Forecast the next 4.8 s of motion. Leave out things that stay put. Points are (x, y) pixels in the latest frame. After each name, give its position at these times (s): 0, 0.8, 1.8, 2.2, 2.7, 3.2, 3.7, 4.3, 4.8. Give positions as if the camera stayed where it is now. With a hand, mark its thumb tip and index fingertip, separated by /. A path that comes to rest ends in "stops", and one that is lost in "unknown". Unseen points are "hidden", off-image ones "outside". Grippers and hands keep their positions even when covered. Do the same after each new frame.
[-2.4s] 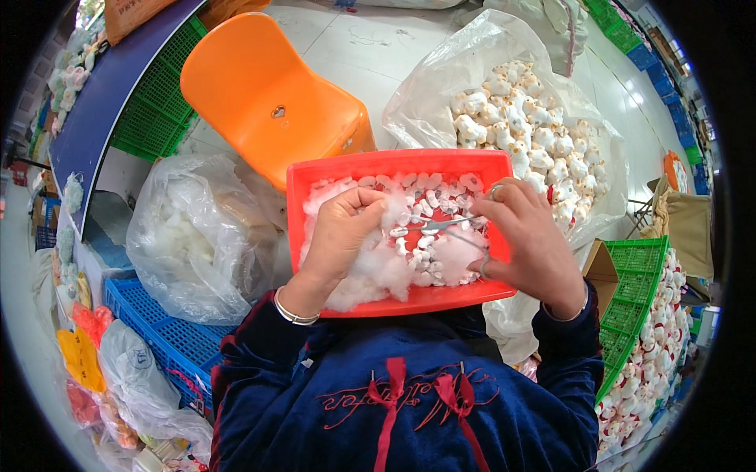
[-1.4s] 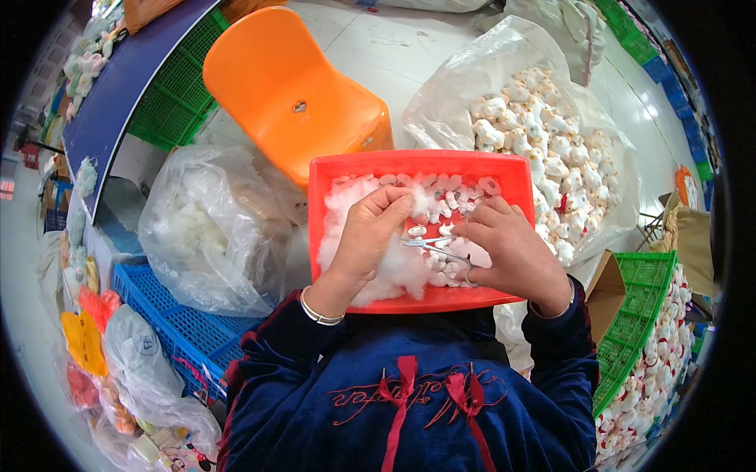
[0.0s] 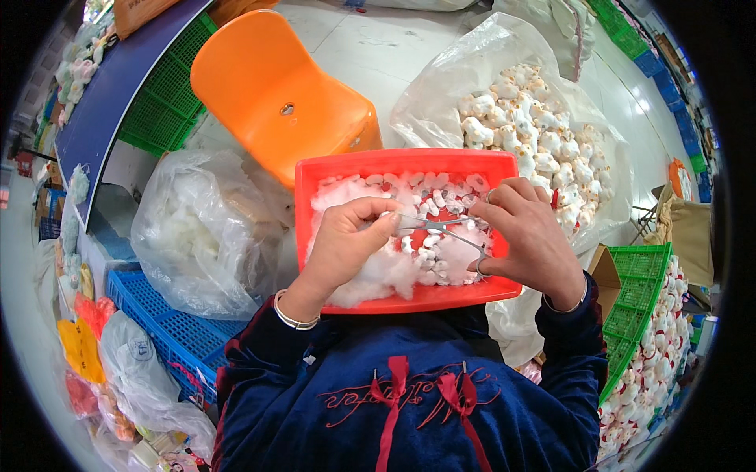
metal forceps: (444, 229) (435, 230) (430, 232) (422, 251) (399, 250) (405, 247) (408, 244) (406, 225) (414, 237)
small white fabric toy part: (397, 221) (396, 224) (392, 218) (392, 216) (386, 197) (382, 203) (394, 199) (378, 191) (386, 196)
left hand: (394, 220)/(401, 211) (387, 213)/(398, 213) (381, 211)/(393, 206) (390, 220)/(395, 207) (383, 206)/(386, 188) (378, 215)/(387, 186) (393, 215)/(396, 204) (381, 206)/(379, 193) (393, 218)/(392, 213)
right hand: (481, 262)/(476, 216) (470, 265)/(471, 216) (466, 267)/(464, 237) (439, 292)/(448, 277) (388, 290)/(400, 288) (406, 287)/(415, 276) (400, 287)/(415, 279) (410, 275)/(430, 237) (414, 282)/(426, 267)

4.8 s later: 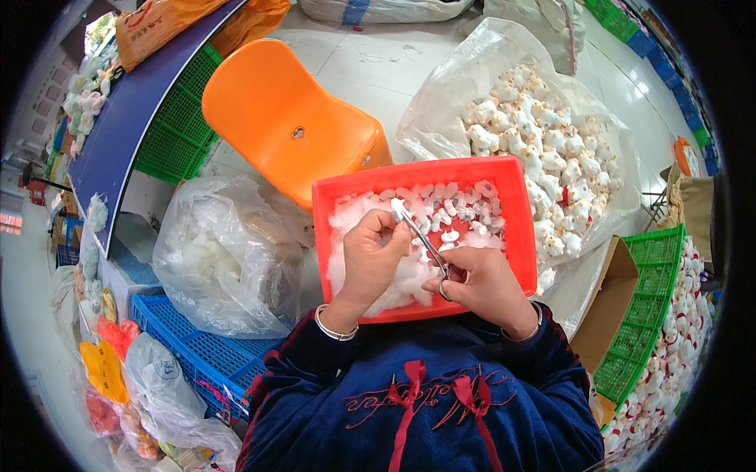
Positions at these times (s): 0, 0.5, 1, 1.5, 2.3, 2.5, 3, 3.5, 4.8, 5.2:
metal forceps: (428, 245) (442, 244) (438, 269) (489, 223) (454, 205) (455, 205) (452, 208) (444, 257) (419, 276) (449, 243)
small white fabric toy part: (398, 209) (403, 228) (384, 212) (391, 217) (428, 236) (429, 242) (430, 243) (371, 196) (382, 202) (390, 208)
tuft of white stuffing: hidden hidden hidden (455, 182) (429, 144) (430, 145) (424, 151) hidden hidden hidden
left hand: (407, 229)/(406, 225) (400, 233)/(405, 223) (374, 209)/(386, 205) (379, 214)/(387, 210) (425, 242)/(427, 231) (428, 246)/(431, 236) (426, 246)/(430, 238) (365, 205)/(373, 196) (377, 209)/(382, 204) (389, 219)/(388, 207)
right hand: (431, 288)/(442, 274) (465, 276)/(466, 249) (465, 303)/(459, 257) (484, 269)/(488, 242) (438, 240)/(442, 230) (441, 241)/(444, 232) (441, 244)/(446, 231) (465, 294)/(461, 262) (444, 303)/(440, 268) (458, 291)/(458, 264)

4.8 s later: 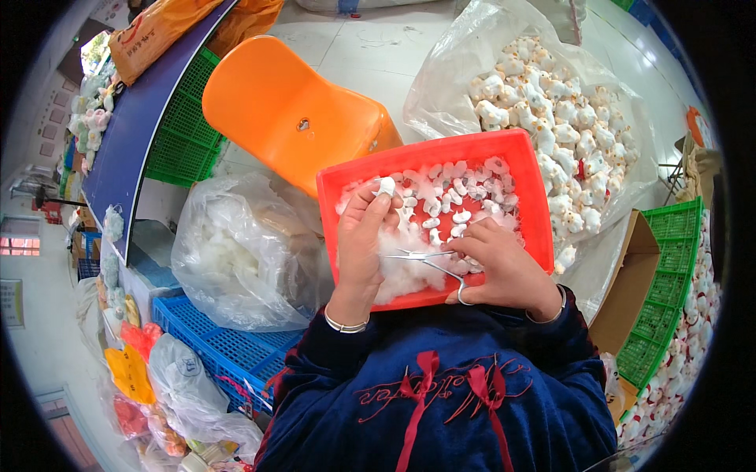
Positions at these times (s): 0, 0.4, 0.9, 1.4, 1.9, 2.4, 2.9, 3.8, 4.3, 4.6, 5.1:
metal forceps: (430, 261) (459, 225) (443, 234) (456, 222) (464, 225) (469, 216) (468, 214) (465, 221) (470, 219) (470, 220) (476, 234)
small white fabric toy part: (386, 186) (396, 192) (409, 194) (410, 199) (420, 210) (419, 212) (423, 207) (418, 212) (426, 216) (429, 219) (440, 235)
left hand: (381, 195)/(387, 188) (395, 204)/(393, 191) (413, 212)/(407, 197) (403, 199)/(410, 203) (413, 208)/(422, 200) (417, 210)/(424, 208) (414, 202)/(422, 199) (415, 208)/(422, 210) (417, 209)/(423, 210) (419, 214)/(429, 211) (437, 230)/(443, 225)
right hand: (457, 287)/(451, 251) (470, 275)/(469, 247) (444, 277)/(447, 260) (468, 259)/(468, 230) (482, 257)/(480, 227) (503, 250)/(496, 207) (499, 243)/(492, 208) (493, 256)/(485, 213) (510, 245)/(500, 207) (505, 247)/(493, 206) (514, 255)/(503, 225)

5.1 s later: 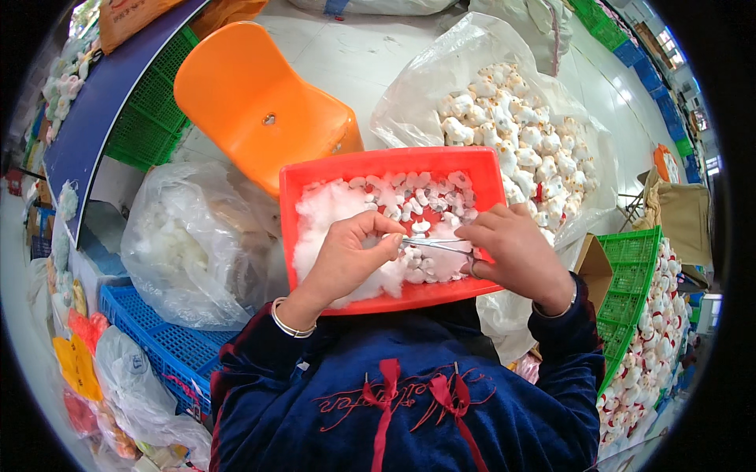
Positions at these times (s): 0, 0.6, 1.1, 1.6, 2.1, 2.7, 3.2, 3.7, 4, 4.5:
metal forceps: (436, 243) (461, 212) (458, 209) (470, 205) (457, 196) (451, 240) (447, 227) (438, 235) stops
left hand: (398, 236)/(403, 232) (368, 212)/(375, 219) (369, 224)/(376, 230) (371, 225)/(379, 232) (379, 228)/(389, 233) (400, 252)/(417, 217) (387, 225)/(389, 222) (387, 224)/(391, 228) (395, 226)/(396, 233) (381, 224)/(385, 218)
right hand: (472, 266)/(464, 237) (499, 224)/(497, 212) (488, 218)/(487, 215) (502, 225)/(502, 215) (481, 202)/(481, 201) (487, 262)/(470, 243) (486, 253)/(481, 230) (478, 259)/(473, 237) (470, 263)/(462, 222) (470, 265)/(468, 242)

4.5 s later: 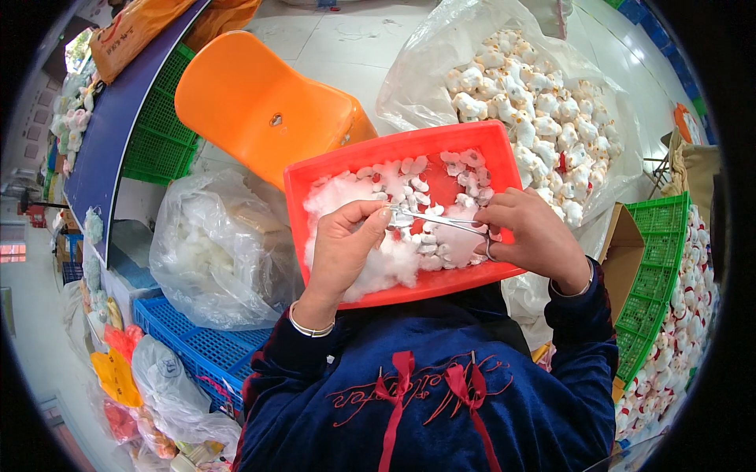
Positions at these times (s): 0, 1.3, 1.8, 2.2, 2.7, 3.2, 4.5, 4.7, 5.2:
metal forceps: (448, 222) (447, 238) (451, 252) (450, 245) (459, 239) (463, 240) (440, 241) stops
small white fabric toy part: (399, 216) (404, 230) (406, 246) (409, 240) (408, 232) (408, 233) (400, 223) (401, 222) (404, 229)
left hand: (386, 214)/(392, 207) (391, 229)/(398, 224) (391, 248)/(396, 240) (406, 243)/(412, 239) (397, 235)/(404, 220) (391, 227)/(388, 241) (388, 217)/(398, 215) (389, 218)/(400, 215) (396, 222)/(402, 221)
right hand: (485, 249)/(481, 225) (473, 282)/(468, 245) (478, 294)/(465, 259) (478, 274)/(471, 250) (496, 270)/(494, 246) (507, 267)/(504, 248) (468, 273)/(474, 256) (467, 275)/(475, 259) (459, 279)/(468, 261)

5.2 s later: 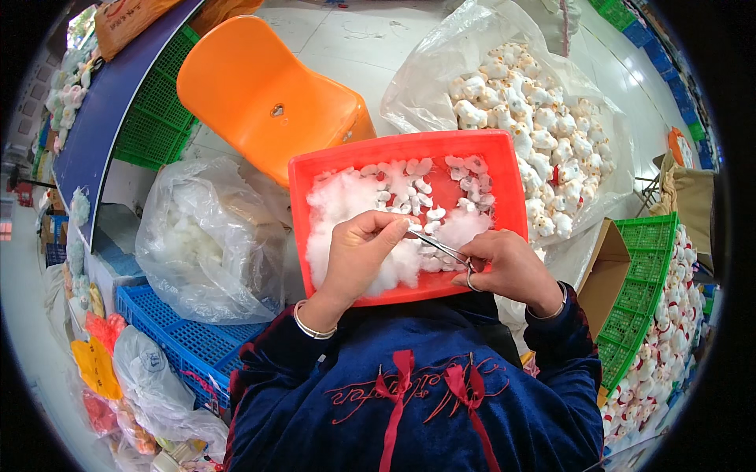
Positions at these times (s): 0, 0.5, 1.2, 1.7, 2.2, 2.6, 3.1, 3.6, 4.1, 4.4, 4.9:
metal forceps: (441, 247) (439, 248) (452, 269) (457, 259) (458, 263) (458, 251) (460, 259) (467, 257) (462, 257) (465, 251) (463, 258)
small white fabric toy part: (410, 229) (402, 231) (413, 261) (414, 247) (412, 251) (418, 236) (425, 248) (428, 243) (421, 243) (431, 224) (427, 239)
left hand: (403, 221)/(407, 221) (394, 224)/(403, 229) (402, 256)/(407, 254) (426, 255)/(436, 249) (410, 258)/(415, 248) (411, 242)/(412, 228) (420, 255)/(420, 247) (415, 248)/(419, 241) (417, 250)/(422, 243) (413, 231)/(423, 223) (415, 244)/(425, 232)
right hand: (459, 282)/(469, 265) (455, 286)/(462, 266) (467, 312)/(462, 271) (465, 295)/(478, 272) (475, 297)/(487, 277) (474, 290)/(491, 272) (475, 294)/(493, 273) (482, 295)/(502, 275) (481, 294)/(502, 274) (464, 289)/(488, 278) (466, 295)/(487, 283)

